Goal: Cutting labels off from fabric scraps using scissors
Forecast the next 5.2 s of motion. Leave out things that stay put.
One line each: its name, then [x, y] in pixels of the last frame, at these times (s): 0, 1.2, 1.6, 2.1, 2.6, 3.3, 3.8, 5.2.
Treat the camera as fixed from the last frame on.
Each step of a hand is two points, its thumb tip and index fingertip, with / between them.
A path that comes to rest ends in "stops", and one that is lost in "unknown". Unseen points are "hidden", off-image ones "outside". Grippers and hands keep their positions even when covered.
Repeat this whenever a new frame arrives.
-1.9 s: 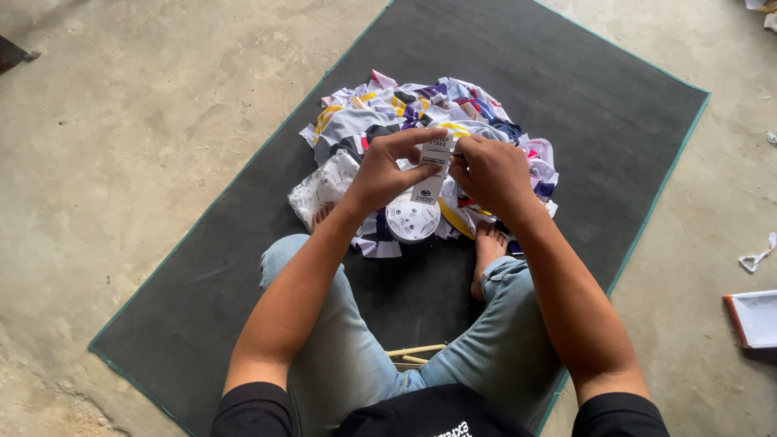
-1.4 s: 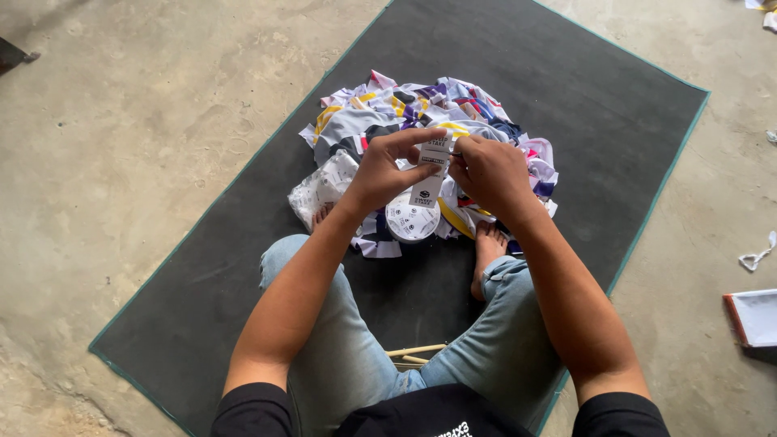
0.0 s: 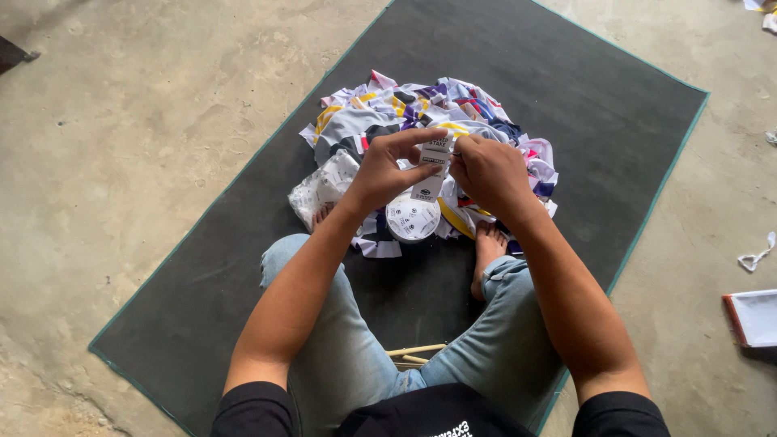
black thread snips: [455, 153] [455, 148] [466, 138] [458, 138] [471, 201] [439, 213] [436, 192] [457, 135]
white printed label strip: [433, 160] [430, 154] [416, 124] [396, 112] [369, 147] [385, 151] [401, 139] [427, 140]
single white printed label: hidden hidden [419, 161] [429, 149] [457, 203] [420, 215] [411, 209] hidden
left hand: [437, 169]/[445, 124] [435, 165]/[441, 121] [425, 145]/[417, 104] [411, 130]/[401, 96] [361, 115]/[366, 112] [390, 158]/[393, 158] [403, 156]/[412, 140] [426, 136]/[430, 111]
right hand: [456, 159]/[460, 157] [455, 157]/[461, 155] [432, 155]/[441, 130] [441, 158]/[440, 149] [475, 213]/[476, 210] [432, 223]/[435, 221] [418, 198]/[428, 193] [431, 161]/[438, 138]

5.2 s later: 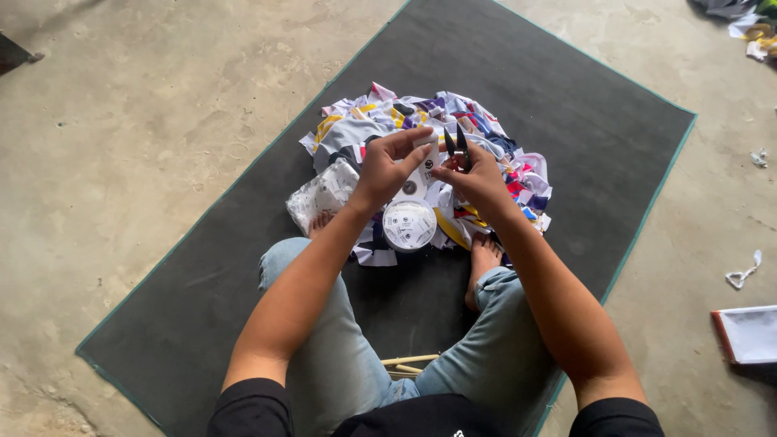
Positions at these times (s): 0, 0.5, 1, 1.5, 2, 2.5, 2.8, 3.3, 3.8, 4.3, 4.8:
black thread snips: [458, 148] [473, 151] [481, 150] [515, 144] [508, 136] [473, 148] [456, 157] [447, 163] [467, 148] [478, 143] [460, 159]
white printed label strip: [429, 152] [429, 127] [444, 155] [472, 167] [410, 131] [418, 132] [410, 140] [378, 130] [390, 132] [406, 141] [431, 166]
left hand: [428, 148]/[433, 124] [443, 153]/[448, 121] [425, 165]/[434, 133] [445, 185]/[450, 163] [408, 125]/[402, 119] [415, 135]/[410, 120] [404, 126]/[398, 116] [342, 98]/[337, 97] [345, 104]/[344, 104] [371, 128]/[359, 132] [435, 174]/[436, 147]
right hand: [432, 172]/[439, 151] [444, 164]/[447, 155] [463, 166]/[456, 157] [503, 180]/[494, 170] [498, 142]/[483, 131] [445, 170]/[440, 147] [431, 181]/[433, 165] [423, 185]/[422, 177] [441, 165]/[445, 161] [451, 157]/[453, 150] [444, 178]/[441, 170]

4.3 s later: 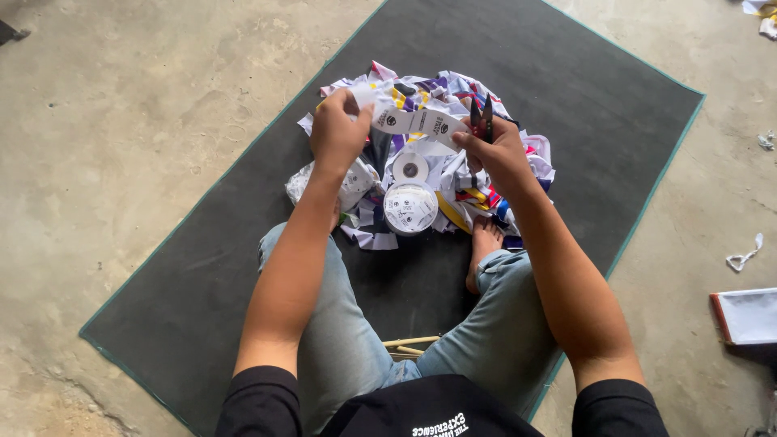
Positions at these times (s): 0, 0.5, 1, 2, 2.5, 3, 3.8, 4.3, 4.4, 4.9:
black thread snips: [482, 120] [464, 138] [477, 127] [475, 109] [473, 119] [469, 126] [476, 121] [466, 123] [468, 123] [458, 128]
white printed label strip: [408, 119] [433, 145] [418, 182] [421, 140] [424, 162] [432, 149] [441, 169] [430, 172] stops
left hand: [371, 106]/[359, 110] [438, 153]/[439, 124] [437, 151]/[436, 145] [426, 117]/[425, 114] [430, 126]/[432, 124] [434, 134]/[439, 122] [440, 133]/[443, 126] [432, 123]/[432, 122] stops
right hand: [454, 135]/[456, 129] [447, 157]/[443, 149] [454, 142]/[453, 131] [447, 109]/[449, 97] [445, 129]/[450, 121] [437, 134]/[441, 127] [449, 130]/[453, 128] [440, 134]/[443, 131] [444, 135]/[448, 133] [437, 141]/[441, 139]

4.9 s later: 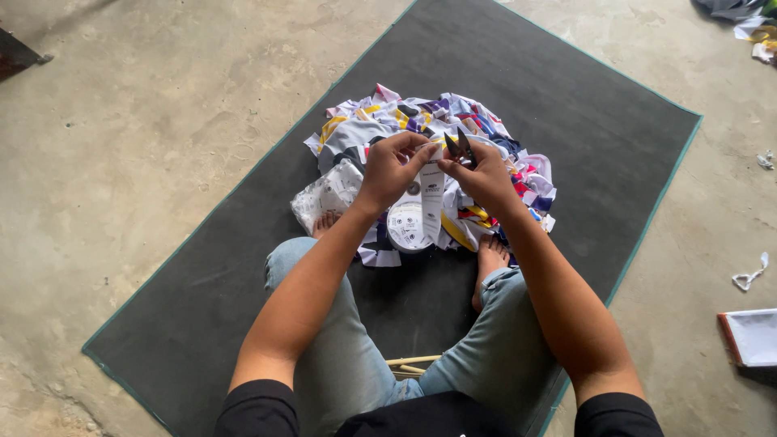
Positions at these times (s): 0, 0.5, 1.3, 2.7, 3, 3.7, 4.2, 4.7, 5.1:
black thread snips: [460, 149] [447, 163] [497, 132] [555, 121] [553, 121] [518, 124] [483, 141] stops
white printed label strip: [432, 192] [423, 169] [452, 160] [480, 171] [480, 171] [462, 176] [440, 174] [439, 157] [444, 163]
left hand: [436, 145]/[435, 143] [414, 126]/[413, 122] [444, 178]/[443, 135] [444, 197]/[458, 164] [442, 199]/[459, 165] [444, 201]/[456, 177] [436, 174]/[443, 154] [433, 161]/[437, 139] [444, 157]/[444, 138]
right hand: [440, 162]/[443, 159] [424, 178]/[432, 179] [464, 135]/[470, 137] [520, 121]/[523, 124] [518, 121]/[523, 123] [489, 133]/[495, 135] [469, 152]/[474, 148] [448, 156]/[453, 146] [450, 153]/[456, 148]

